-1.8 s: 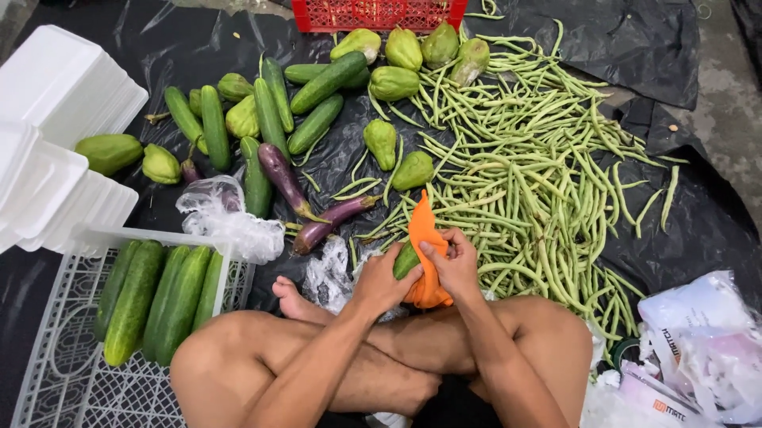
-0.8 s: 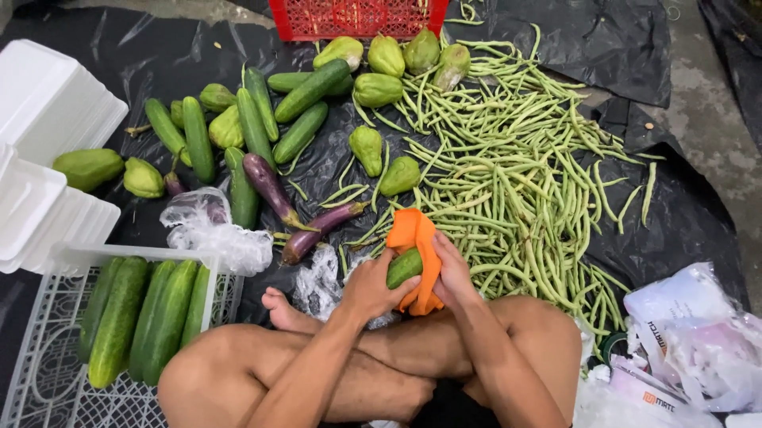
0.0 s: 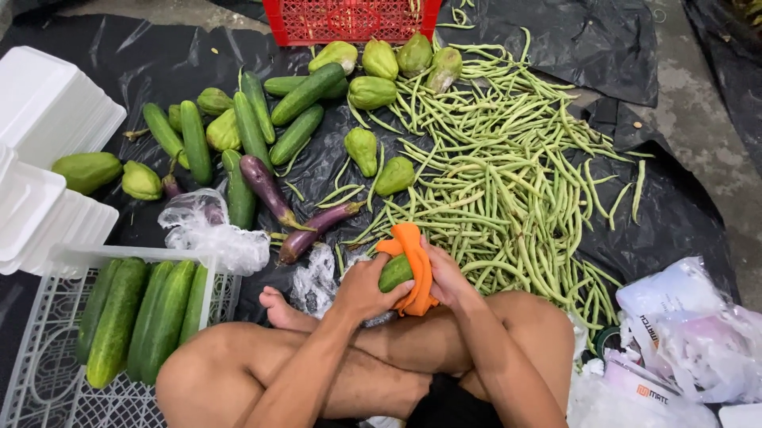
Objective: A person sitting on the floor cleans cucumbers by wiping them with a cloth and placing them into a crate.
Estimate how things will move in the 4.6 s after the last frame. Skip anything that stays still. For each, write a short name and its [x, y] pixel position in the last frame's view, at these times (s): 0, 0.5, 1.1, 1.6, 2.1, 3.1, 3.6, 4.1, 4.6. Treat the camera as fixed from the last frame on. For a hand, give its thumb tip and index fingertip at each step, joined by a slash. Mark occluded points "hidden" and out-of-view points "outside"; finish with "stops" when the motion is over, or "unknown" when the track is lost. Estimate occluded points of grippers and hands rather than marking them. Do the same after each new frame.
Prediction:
green cucumber: [393, 275] [392, 276] [392, 302] [400, 288] [363, 233] [398, 308] [402, 288] [376, 275] [363, 238]
orange cloth: [411, 266] [412, 267] [411, 258] [426, 256] [385, 252] [449, 272] [429, 273] [394, 257] [380, 298]
left hand: [410, 284]/[391, 269] [412, 280]/[389, 275] [422, 290]/[404, 276] [418, 279]/[407, 283] [369, 242]/[361, 238] [405, 264]/[422, 307] [412, 311]/[397, 288] [391, 264]/[377, 248] [374, 239]/[376, 242]
right hand: [425, 240]/[404, 246] [424, 242]/[405, 248] [426, 239]/[412, 240] [439, 230]/[425, 229] [360, 304]/[370, 254] [467, 228]/[440, 234] [437, 231]/[433, 241] [394, 248]/[402, 234] [366, 309]/[379, 263]

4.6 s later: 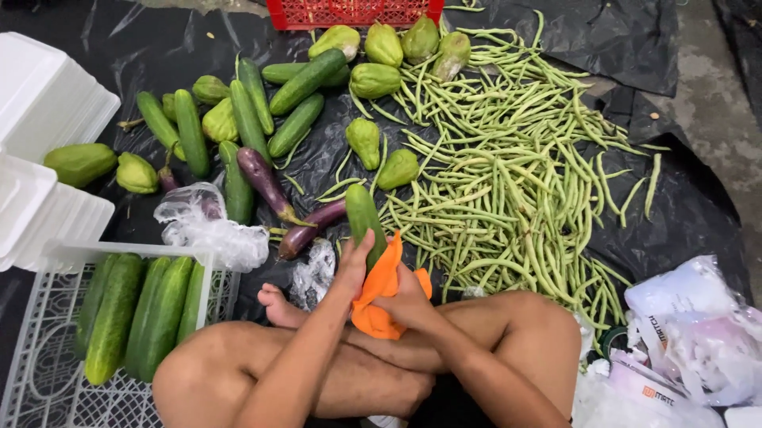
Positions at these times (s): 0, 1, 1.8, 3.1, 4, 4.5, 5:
green cucumber: [367, 228] [352, 241] [366, 249] [389, 244] [391, 258] [385, 248] [379, 293]
orange cloth: [383, 289] [394, 261] [385, 275] [396, 275] [404, 261] stops
left hand: [378, 230]/[380, 232] [329, 226]/[355, 231] [352, 221]/[371, 231] [400, 247]/[384, 236] [404, 259]/[393, 256] [397, 243]/[390, 249] [398, 244]/[399, 267]
right hand: [369, 299]/[383, 253] [405, 259]/[392, 272] [377, 292]/[373, 259] [417, 245]/[418, 208] [422, 237]/[417, 223] [415, 232]/[420, 220] [414, 239]/[412, 221]

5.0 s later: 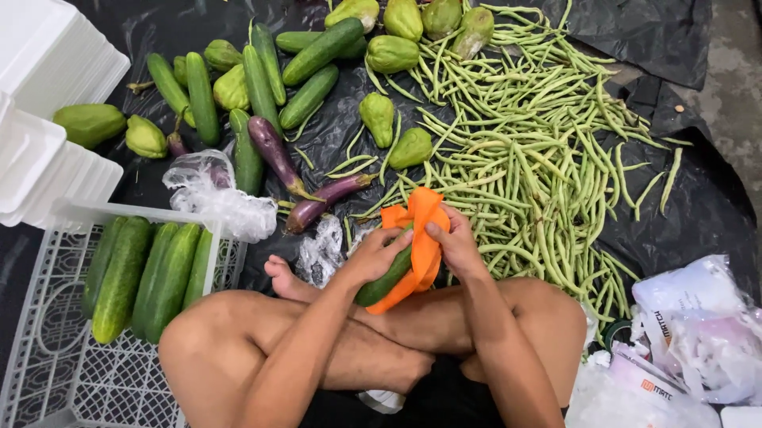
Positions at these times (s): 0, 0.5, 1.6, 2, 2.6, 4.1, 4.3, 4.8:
green cucumber: [387, 275] [401, 238] [404, 240] [404, 233] [400, 247] [389, 248] [389, 245] [382, 283]
left hand: [411, 227]/[409, 250] [416, 242]/[400, 241] [408, 251]/[402, 247] [414, 234]/[401, 240] [419, 227]/[405, 241] [409, 228]/[400, 236] [404, 226]/[396, 234] [407, 240]/[412, 238]
right hand: [426, 223]/[425, 205] [435, 217]/[433, 206] [435, 206]/[428, 223] [438, 206]/[430, 208] [427, 217]/[432, 208] [418, 221]/[427, 195] [417, 222]/[431, 209] [428, 209]/[437, 221]

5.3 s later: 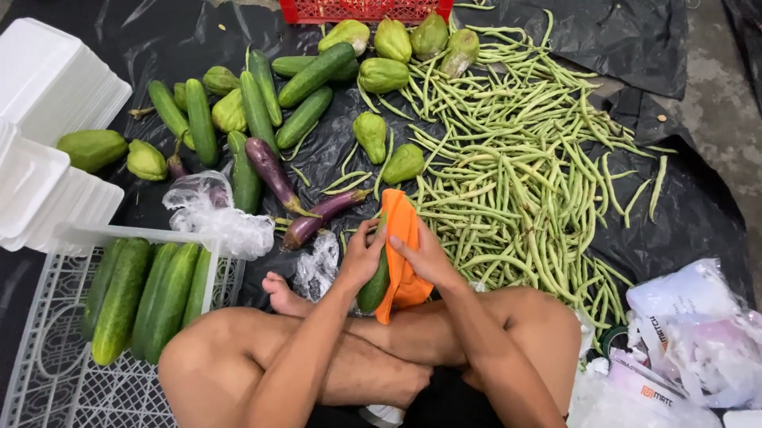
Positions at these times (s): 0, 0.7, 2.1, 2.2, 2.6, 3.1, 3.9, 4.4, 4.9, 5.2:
green cucumber: [375, 273] [376, 222] [391, 251] [393, 266] [385, 256] [374, 244] [378, 244] [380, 244] [383, 258] [384, 252]
orange cloth: [401, 254] [395, 254] [433, 231] [415, 230] [397, 244] [387, 246] [397, 246] [429, 241] [406, 250] [408, 253]
left hand: [384, 224]/[383, 224] [375, 219]/[377, 228] [392, 232]/[392, 223] [400, 238]/[399, 228] [383, 234]/[389, 229] [367, 221]/[376, 216] [369, 229]/[378, 217] [386, 221]/[378, 213] [408, 250]/[389, 224] [402, 247]/[387, 223]
right hand: [390, 236]/[396, 214] [375, 261]/[383, 222] [461, 219]/[450, 222] [415, 226]/[415, 209] [395, 250]/[384, 234] [383, 264]/[373, 248] [394, 254]/[388, 234] [461, 226]/[453, 225] [405, 243]/[415, 250] [404, 243]/[416, 250]

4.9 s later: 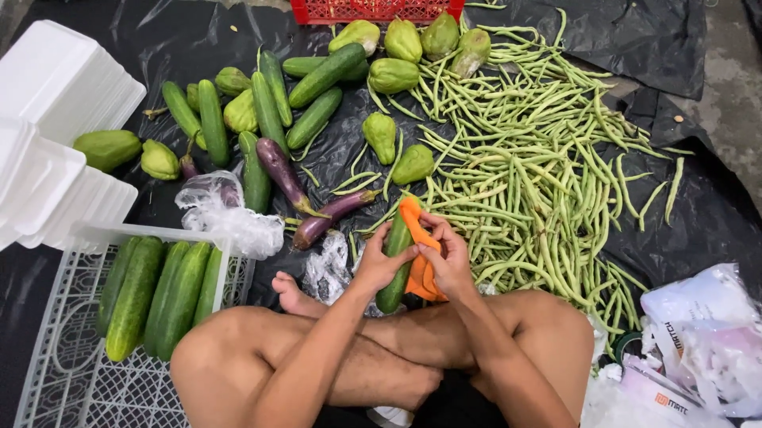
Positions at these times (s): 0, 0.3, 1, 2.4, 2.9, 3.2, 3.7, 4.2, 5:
green cucumber: [396, 258] [397, 252] [394, 251] hidden [381, 290] [393, 289] [401, 262] [403, 259] [400, 250]
left hand: [422, 250]/[403, 223] [416, 247]/[400, 222] [414, 249]/[395, 223] [427, 273]/[427, 242] [424, 269]/[424, 242] [427, 263]/[417, 245] [425, 271]/[400, 250] [421, 267]/[401, 249] [417, 262]/[402, 242]
right hand: [419, 243]/[428, 251] [418, 243]/[430, 251] [432, 238]/[444, 236] [450, 206]/[451, 196] [439, 227]/[432, 212] [437, 225]/[427, 204] [434, 226]/[441, 236] [424, 240]/[441, 228] [439, 221]/[448, 249]

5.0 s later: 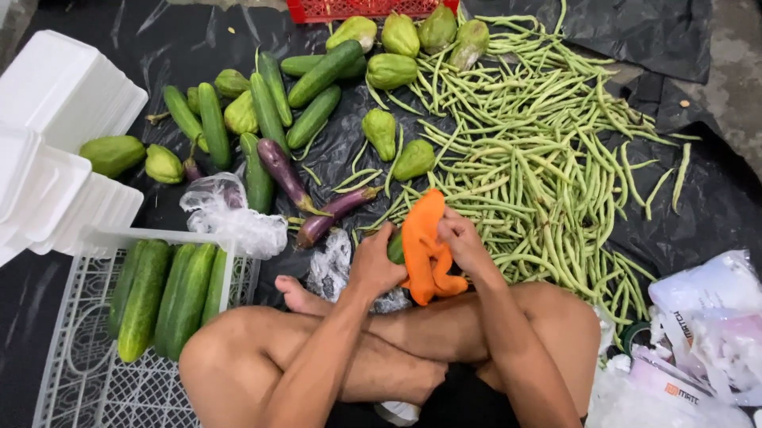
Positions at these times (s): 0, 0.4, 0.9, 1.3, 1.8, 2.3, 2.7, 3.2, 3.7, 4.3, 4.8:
green cucumber: [396, 248] [409, 257] [404, 259] [402, 289] [414, 287] [405, 296] [402, 290] [404, 287] [409, 275] [397, 280] [337, 230]
orange cloth: [426, 246] [436, 255] [424, 251] [433, 261] [447, 254] [429, 250] [417, 239] [430, 248] [433, 249] [418, 239] [389, 276]
left hand: [413, 260]/[398, 241] [425, 271]/[411, 253] [420, 274]/[409, 254] [431, 285]/[425, 258] [443, 284]/[433, 270] [427, 279]/[426, 256] [416, 256]/[413, 244] [430, 268]/[417, 254] [435, 277]/[416, 254] [418, 264]/[408, 243] [331, 219]/[339, 214]
right hand: [433, 218]/[444, 246] [448, 212]/[450, 266] [419, 222]/[422, 210] [454, 216]/[448, 246] [491, 220]/[474, 243] [449, 216]/[431, 219] [437, 221]/[429, 212] [423, 226]/[439, 230] [439, 214]/[451, 238] [426, 222]/[425, 214] [391, 258]/[378, 248]

